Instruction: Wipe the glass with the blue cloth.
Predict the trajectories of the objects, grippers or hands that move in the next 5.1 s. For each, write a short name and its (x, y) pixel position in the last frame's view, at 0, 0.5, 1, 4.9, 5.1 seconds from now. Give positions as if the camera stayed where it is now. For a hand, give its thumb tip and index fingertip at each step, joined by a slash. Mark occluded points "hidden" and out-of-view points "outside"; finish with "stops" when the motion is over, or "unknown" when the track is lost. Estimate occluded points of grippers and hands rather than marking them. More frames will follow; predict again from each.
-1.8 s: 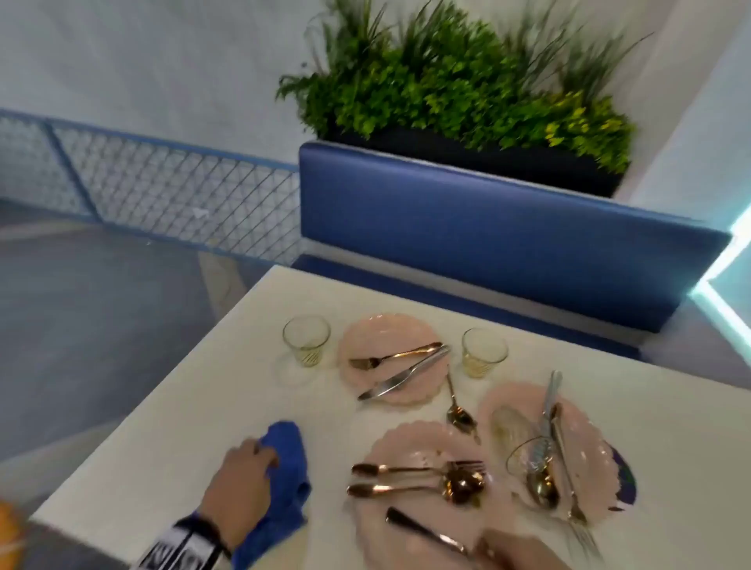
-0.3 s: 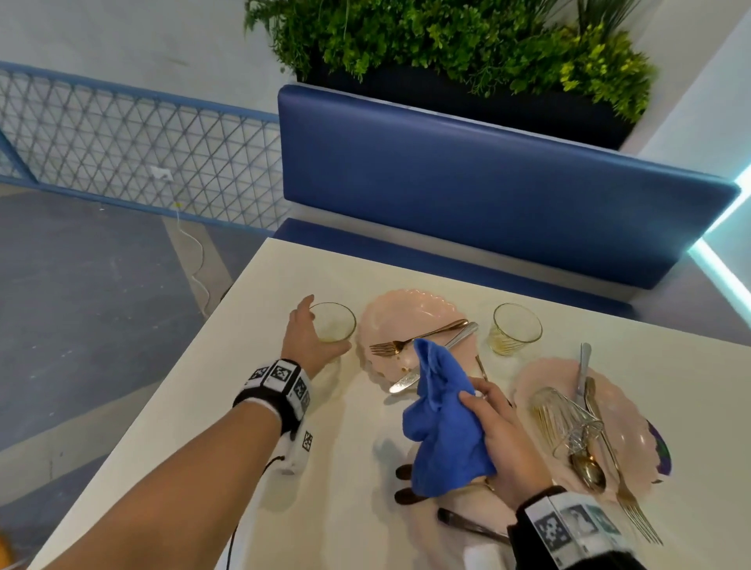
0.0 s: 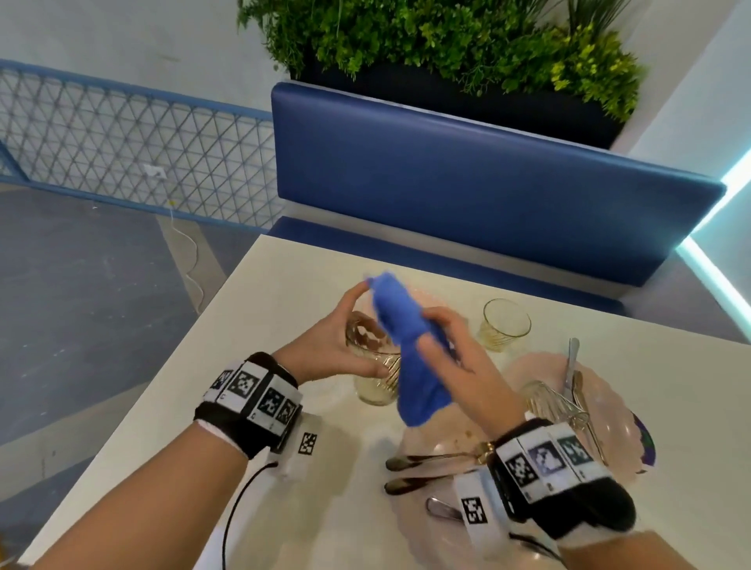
blue cloth: (413, 347) (424, 377) (463, 368) (676, 361) (632, 322)
clear ribbed glass: (374, 357) (413, 345) (452, 342) (294, 334) (294, 334)
clear ribbed glass: (503, 324) (503, 324) (503, 324) (567, 333) (605, 358)
left hand: (387, 372)/(376, 280) (392, 298)/(430, 328) (428, 285)/(457, 338) (575, 334)/(546, 272) (624, 347)/(617, 286)
right hand: (412, 342)/(416, 315) (417, 394)/(413, 376) (440, 386)/(427, 348) (686, 323)/(654, 327) (623, 363)/(619, 310)

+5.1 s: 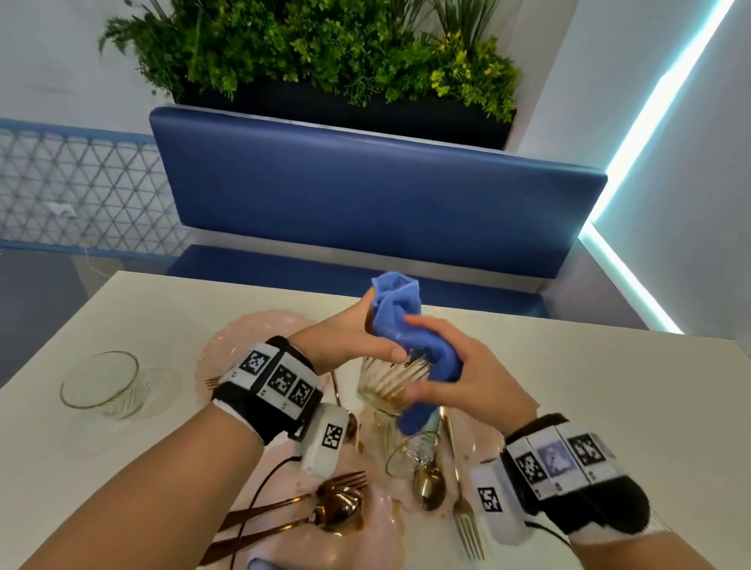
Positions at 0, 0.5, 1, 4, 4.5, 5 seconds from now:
blue cloth: (411, 335) (320, 385) (224, 400) hidden hidden (572, 508)
clear ribbed glass: (390, 378) (330, 359) (261, 357) (61, 451) (59, 457) (59, 457)
clear ribbed glass: (406, 447) (406, 447) (406, 447) (406, 447) (406, 447) (426, 436)
left hand: (411, 362)/(415, 295) (292, 321)/(323, 338) (187, 309)/(248, 334) (68, 459)/outside (344, 438)/(388, 389) (411, 462)/(446, 405)
right hand: (399, 384)/(401, 322) (307, 453)/(299, 399) (202, 434)/(195, 424) unknown

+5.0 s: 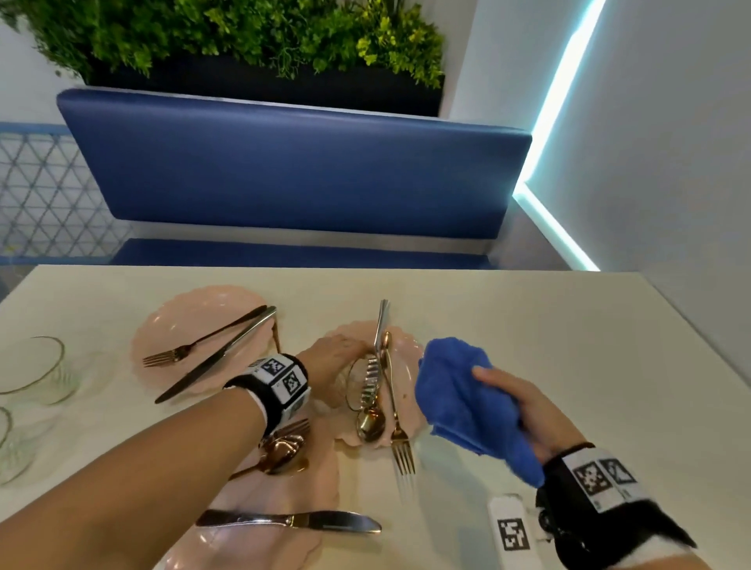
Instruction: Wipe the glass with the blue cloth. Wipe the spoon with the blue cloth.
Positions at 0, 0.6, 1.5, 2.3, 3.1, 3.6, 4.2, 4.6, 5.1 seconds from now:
blue cloth: (469, 405) (361, 373) (214, 352) (100, 374) (123, 410) (238, 353) (321, 351) (343, 378) (311, 412)
clear ribbed glass: (361, 378) (348, 344) (232, 316) (81, 354) (50, 406) (83, 403) (86, 407) (79, 411) (79, 411)
large copper spoon: (261, 463) (261, 463) (261, 463) (261, 463) (261, 463) (261, 463) (261, 463) (261, 463) (240, 456)
left hand: (349, 403)/(379, 350) (371, 332)/(380, 333) (221, 260)/(258, 304) (53, 339)/(124, 328) (129, 426)/(42, 369) (117, 418)/(46, 366) (133, 416)/(83, 370) (219, 478)/(219, 472) (215, 466)/(207, 472)
right hand: (470, 359)/(449, 366) (352, 396)/(345, 370) (174, 388)/(189, 391) (75, 360)/(59, 349) (75, 389)/(68, 419) (265, 313)/(227, 312) (345, 317)/(303, 328) (375, 337)/(335, 333) (305, 380)/(305, 382)

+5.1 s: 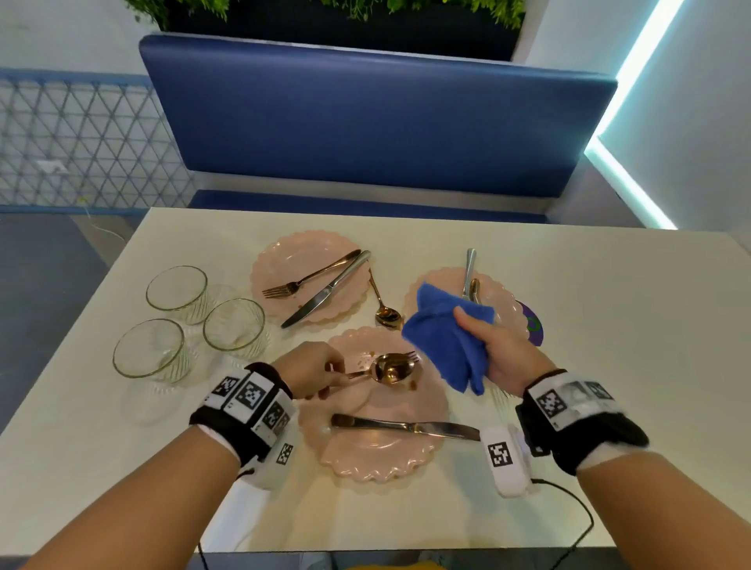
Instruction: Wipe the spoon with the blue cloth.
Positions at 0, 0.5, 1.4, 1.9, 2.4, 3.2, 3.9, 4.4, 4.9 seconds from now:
blue cloth: (448, 334) (370, 343) (363, 292) (337, 335) (352, 385) (429, 317) (447, 395) (383, 363) (396, 317)
large copper spoon: (366, 374) (329, 338) (377, 267) (315, 283) (263, 318) (228, 418) (234, 412) stops
copper fork: (353, 377) (353, 377) (353, 377) (353, 377) (353, 377) (353, 377) (365, 362) (364, 362) (301, 350)
left hand: (352, 378)/(345, 383) (325, 341)/(315, 347) (356, 321)/(364, 333) (322, 277)/(342, 281) (276, 307)/(290, 304) (236, 419)/(236, 412) (359, 372)/(358, 376) (355, 375)/(362, 386) (298, 364)/(304, 376)
right hand: (453, 304)/(433, 311) (361, 334)/(360, 329) (370, 274)/(365, 285) (320, 327)/(317, 321) (336, 370)/(330, 357) (441, 281)/(420, 290) (466, 361)/(440, 370) (365, 341)/(370, 340) (407, 277)/(406, 293)

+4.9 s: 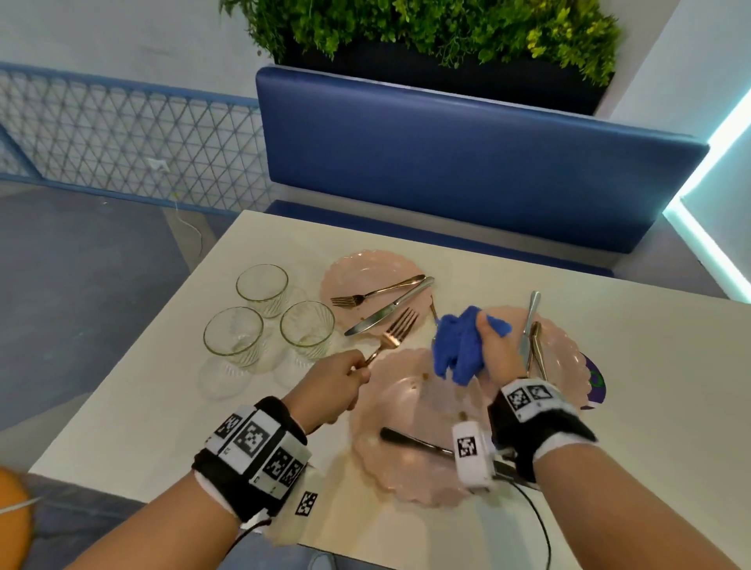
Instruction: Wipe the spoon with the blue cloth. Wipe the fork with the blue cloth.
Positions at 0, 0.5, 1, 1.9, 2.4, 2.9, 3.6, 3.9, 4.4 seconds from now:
blue cloth: (462, 343) (419, 343) (372, 371) (470, 356) (516, 367) (579, 433) (464, 359) (465, 336) (414, 342)
copper fork: (371, 357) (398, 355) (360, 348) (306, 425) (317, 416) stops
table knife: (446, 452) (446, 452) (446, 452) (446, 452) (461, 457) (467, 418) (432, 377) (388, 358) (418, 329)
left hand: (367, 370)/(370, 382) (386, 376)/(386, 402) (361, 323)/(375, 327) (310, 432)/(301, 425) (422, 427)/(422, 415) (431, 424)/(425, 435) (432, 380)/(430, 378) (384, 373)/(378, 379) (384, 384)/(388, 403)
right hand: (479, 307)/(475, 322) (420, 325)/(412, 325) (353, 366)/(357, 343) (471, 324)/(459, 320) (527, 334)/(504, 329) (597, 395)/(560, 391) (460, 320)/(453, 333) (483, 299)/(464, 316) (419, 316)/(408, 313)

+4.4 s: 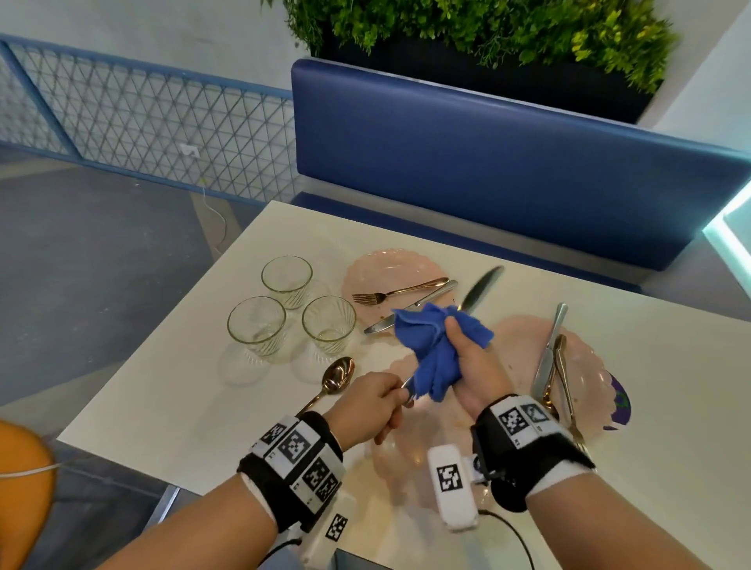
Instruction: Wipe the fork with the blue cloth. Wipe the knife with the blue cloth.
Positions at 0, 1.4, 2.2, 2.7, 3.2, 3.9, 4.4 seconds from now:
blue cloth: (437, 346) (467, 403) (557, 403) (474, 417) (523, 336) (638, 387) outside
table knife: (444, 334) (275, 403) stops
pink scalloped plate: (434, 435) (434, 435) (427, 421) (432, 399) (498, 364) (619, 382) (699, 549)
left hand: (404, 386)/(407, 406) (268, 407)/(272, 407) (373, 404)/(365, 397) (373, 359)/(375, 359) (434, 317)/(454, 323) (549, 318)/(562, 351) (620, 444)/(622, 439)
right hand: (444, 319)/(432, 316) (473, 363)/(457, 361) (565, 370)/(545, 350) (464, 468)/(452, 417) (513, 367)/(500, 345) (612, 422)/(615, 387) outside

